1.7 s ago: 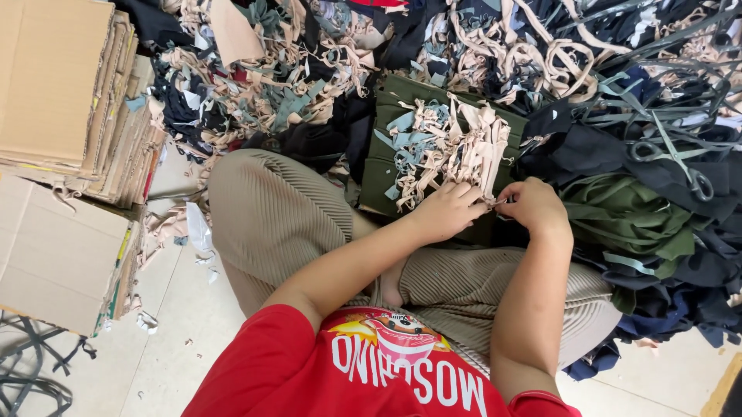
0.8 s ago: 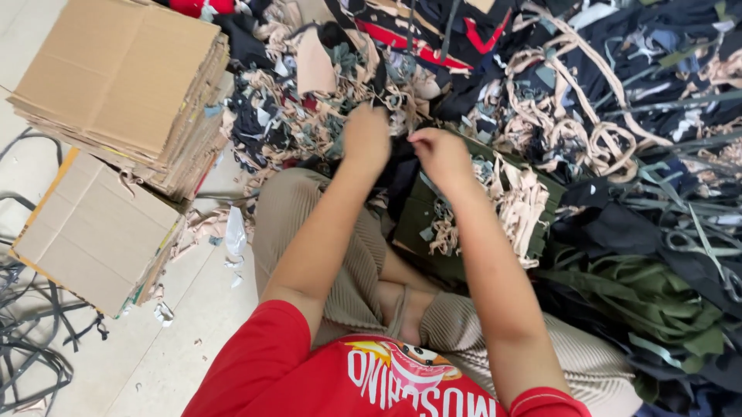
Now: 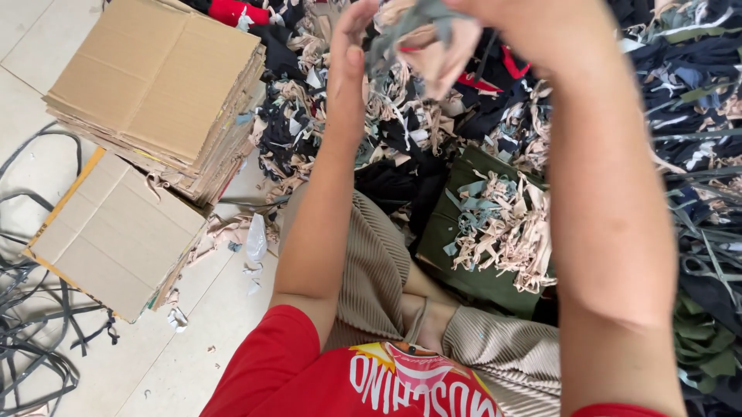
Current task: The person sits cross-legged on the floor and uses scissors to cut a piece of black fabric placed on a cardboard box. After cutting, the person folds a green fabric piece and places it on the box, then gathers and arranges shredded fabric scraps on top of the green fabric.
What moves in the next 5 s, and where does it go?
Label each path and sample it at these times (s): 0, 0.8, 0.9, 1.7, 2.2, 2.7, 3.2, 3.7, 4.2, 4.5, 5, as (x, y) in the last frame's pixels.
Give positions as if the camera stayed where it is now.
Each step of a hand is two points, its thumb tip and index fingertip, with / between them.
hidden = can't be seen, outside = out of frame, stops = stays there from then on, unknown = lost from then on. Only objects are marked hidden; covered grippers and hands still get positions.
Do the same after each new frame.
bunch of grey-green and beige scraps: (423, 41) (507, 228) (519, 229) (529, 203) (541, 215) (530, 222) (559, 192) (527, 210) stops
long beige fabric strip: hidden hidden hidden (514, 182) (523, 158) (515, 176) stops
narrow flared beige fabric piece: hidden hidden hidden (545, 220) (544, 228) (534, 231) (557, 224) (474, 197) (486, 215) (475, 211) (477, 205)
left hand: (359, 53)/(370, 6) (520, 253)/(513, 244) (512, 251)/(515, 235) (503, 184)/(511, 177) (504, 144)/(509, 139) (492, 148)/(483, 131) (550, 240)/(543, 204) (481, 179)/(479, 169) (485, 197)/(481, 178) (478, 191)/(475, 179) (399, 119)/(405, 112)
right hand: (463, 5)/outside (545, 219)/(547, 219) (568, 222)/(564, 215) (531, 178)/(526, 180) (527, 178)/(529, 167) (529, 210)/(543, 204) (556, 201)/(570, 196) (468, 229)/(484, 221) (500, 228)/(504, 224) (475, 235)/(487, 224) (442, 166)/(443, 161)

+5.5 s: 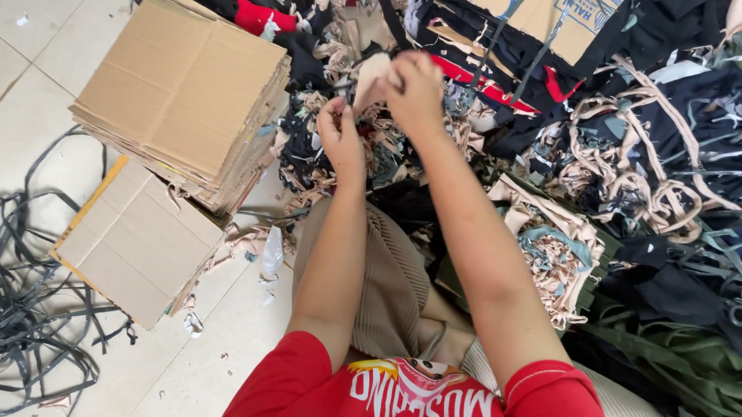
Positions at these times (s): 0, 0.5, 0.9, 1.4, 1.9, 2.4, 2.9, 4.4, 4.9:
wide beige fabric piece: (372, 80) (631, 230) (638, 322) (528, 306) (523, 309) (523, 308) (530, 311) (529, 318) (529, 318)
bunch of light blue and beige scraps: hidden hidden hidden hidden hidden hidden hidden (371, 141) (610, 161)
left hand: (344, 109)/(344, 100) (598, 237)/(632, 164) (612, 328)/(665, 288) (504, 310)/(514, 284) (492, 286)/(492, 278) (496, 298)/(503, 287) (496, 295)/(501, 278) (344, 130)/(349, 125) (468, 180)/(473, 169)
right hand: (381, 81)/(389, 84) (651, 220)/(645, 207) (657, 316)/(651, 305) (551, 314)/(550, 301) (553, 313)/(553, 308) (538, 310)/(538, 304) (545, 339)/(550, 335) (382, 149)/(375, 145) (641, 163)/(655, 160)

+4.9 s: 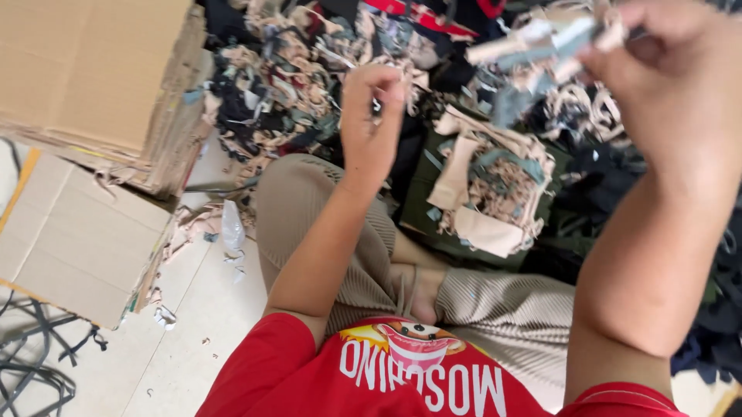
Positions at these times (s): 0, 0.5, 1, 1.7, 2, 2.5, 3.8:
narrow flared beige fabric piece: (453, 174) (453, 174) (453, 174) (453, 174) (459, 170) (441, 186) (441, 186)
bunch of light blue and beige scraps: (543, 56) (497, 199) (489, 202) (482, 207) (476, 202) (481, 201) hidden
left hand: (404, 95)/(407, 84) (481, 210)/(477, 187) (474, 200)/(478, 191) (446, 182)/(447, 177) (446, 195)/(434, 184) (438, 193)/(428, 177) (291, 26)/(304, 8)
right hand: (569, 48)/(581, 40) (516, 209)/(529, 208) (490, 224)/(508, 203) (505, 208)/(509, 205) (451, 229)/(458, 212) (452, 232)/(457, 218) (310, 48)/(298, 45)

